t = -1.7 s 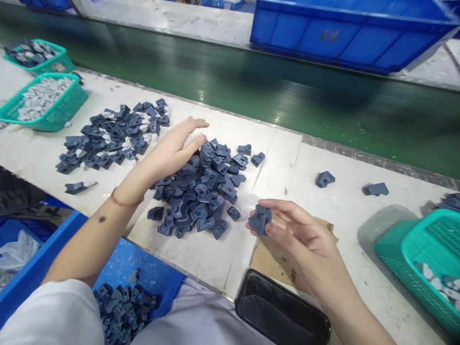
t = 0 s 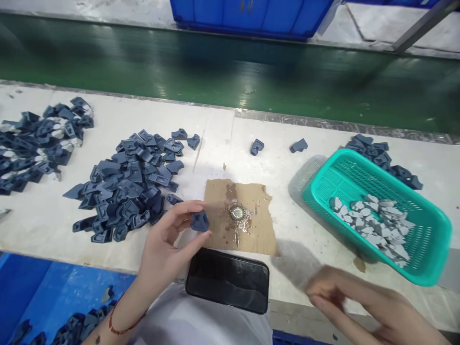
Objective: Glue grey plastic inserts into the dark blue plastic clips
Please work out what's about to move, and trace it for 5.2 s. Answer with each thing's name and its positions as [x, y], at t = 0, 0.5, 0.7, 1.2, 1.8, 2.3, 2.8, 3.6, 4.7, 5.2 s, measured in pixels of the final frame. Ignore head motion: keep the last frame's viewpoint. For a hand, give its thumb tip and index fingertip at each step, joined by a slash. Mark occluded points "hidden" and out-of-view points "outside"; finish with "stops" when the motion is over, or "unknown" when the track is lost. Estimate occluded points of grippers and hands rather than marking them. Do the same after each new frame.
dark blue plastic clip: [200, 221] [198, 221] [195, 213] [197, 215] [196, 214] [193, 219] [197, 220] [211, 226] [215, 225] [218, 225]
dark blue plastic clip: [257, 147] [257, 147] [257, 147] [228, 145] [221, 151] stops
grey plastic insert: hidden hidden hidden hidden hidden [327, 206] [320, 194] [244, 204] [239, 212] [242, 212]
left hand: [207, 229]/[203, 213] [205, 224]/[205, 214] [203, 220]/[202, 207] [205, 222]/[205, 210] [203, 217]/[196, 208] [197, 222]/[192, 216] [198, 224]/[195, 216] [210, 228]/[214, 219] [218, 233]/[219, 219] [218, 230]/[214, 219]

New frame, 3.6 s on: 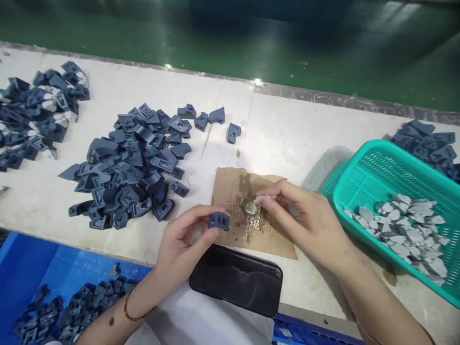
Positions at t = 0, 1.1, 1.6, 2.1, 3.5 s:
dark blue plastic clip: [218, 221] [224, 220] [228, 220] [224, 222] [224, 233]
grey plastic insert: [261, 199] [255, 206] [263, 207] [250, 220] [240, 233]
left hand: [218, 224]/[224, 213] [227, 229]/[230, 215] [228, 227]/[224, 215] [227, 227]/[231, 219] [227, 238]/[238, 231]
right hand: [260, 199]/[257, 203] [259, 206]/[258, 212] [260, 201]/[260, 205] [247, 225]/[247, 219] [239, 239]/[240, 244]

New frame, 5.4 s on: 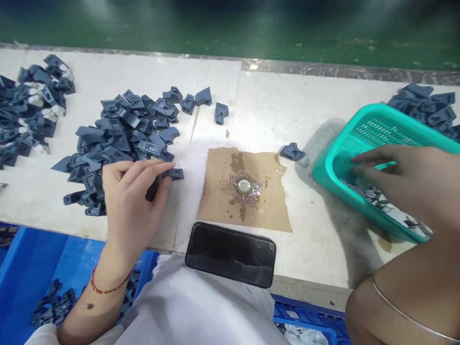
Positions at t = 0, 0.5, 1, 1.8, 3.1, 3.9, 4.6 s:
dark blue plastic clip: [172, 174] [194, 199] [207, 200] [208, 206] [217, 208] [214, 210] [216, 223]
grey plastic insert: hidden hidden [340, 146] [241, 181] [229, 200] [225, 203] [230, 209]
left hand: [168, 179]/[178, 167] [194, 192]/[197, 185] [213, 204]/[221, 194] [214, 212]/[226, 208] [228, 213]/[231, 208] [218, 212]/[222, 227] [234, 228]/[227, 232]

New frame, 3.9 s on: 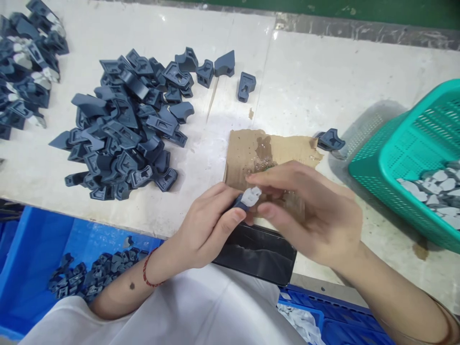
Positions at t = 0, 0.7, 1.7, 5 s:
dark blue plastic clip: [239, 204] [242, 219] [245, 222] [361, 137]
grey plastic insert: [251, 196] [257, 203] [256, 208] hidden
dark blue plastic clip: [167, 179] [167, 179] [167, 179] [232, 191]
left hand: [246, 208]/[244, 222] [263, 226]/[248, 227] [263, 230]/[254, 217] [239, 200]/[242, 181]
right hand: [255, 204]/[244, 187] [241, 216]/[241, 189] [245, 219]/[239, 180] [409, 137]/[412, 120]

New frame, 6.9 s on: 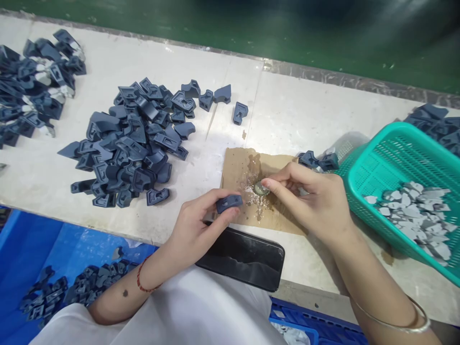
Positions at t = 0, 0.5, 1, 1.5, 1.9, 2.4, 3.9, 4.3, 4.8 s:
dark blue plastic clip: [229, 202] [229, 199] [229, 203] [230, 203] [231, 204] [230, 205] [233, 207] [233, 209] [239, 229]
grey plastic insert: [264, 184] [274, 180] [288, 177] [277, 178] [265, 181] [263, 183] [246, 204] [241, 197] [244, 212]
left hand: [235, 209]/[239, 198] [231, 207]/[243, 191] [237, 210]/[238, 201] [236, 211]/[245, 197] [239, 214]/[246, 198] [243, 214]/[241, 201] [239, 210]/[245, 205] [237, 206]/[244, 208] [242, 219]/[244, 235]
right hand: [264, 181]/[272, 192] [273, 171]/[266, 173] [287, 164]/[273, 178] [278, 176]/[276, 178] [272, 181]/[267, 184] [270, 185]/[264, 186] [250, 204]/[253, 211] [241, 216]/[236, 192] [233, 224]/[232, 202]

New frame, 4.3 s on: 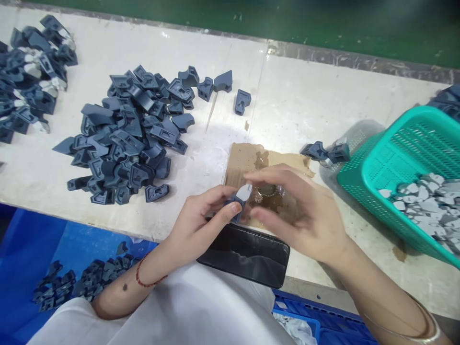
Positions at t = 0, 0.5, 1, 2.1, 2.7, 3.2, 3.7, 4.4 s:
dark blue plastic clip: [236, 205] [243, 227] [245, 228] [336, 147] stops
grey plastic insert: [244, 193] [247, 209] [248, 208] hidden hidden hidden hidden hidden
dark blue plastic clip: hidden hidden hidden hidden [160, 200] [202, 198] [228, 207] [232, 203]
grey plastic insert: hidden hidden hidden hidden [371, 179] [333, 167] [271, 186] [274, 187]
left hand: [240, 202]/[248, 204] [245, 216]/[248, 233] [245, 217]/[250, 226] [201, 200]/[215, 195] [164, 206]/[175, 191] [202, 207]/[206, 192] [241, 214]/[240, 205] [234, 207]/[245, 202]
right hand: [244, 212]/[239, 187] [236, 222]/[234, 198] [239, 220]/[238, 197] [383, 186]/[390, 184] [371, 181]/[377, 182] [328, 175]/[327, 161] [278, 188]/[264, 185] [274, 189]/[271, 179]

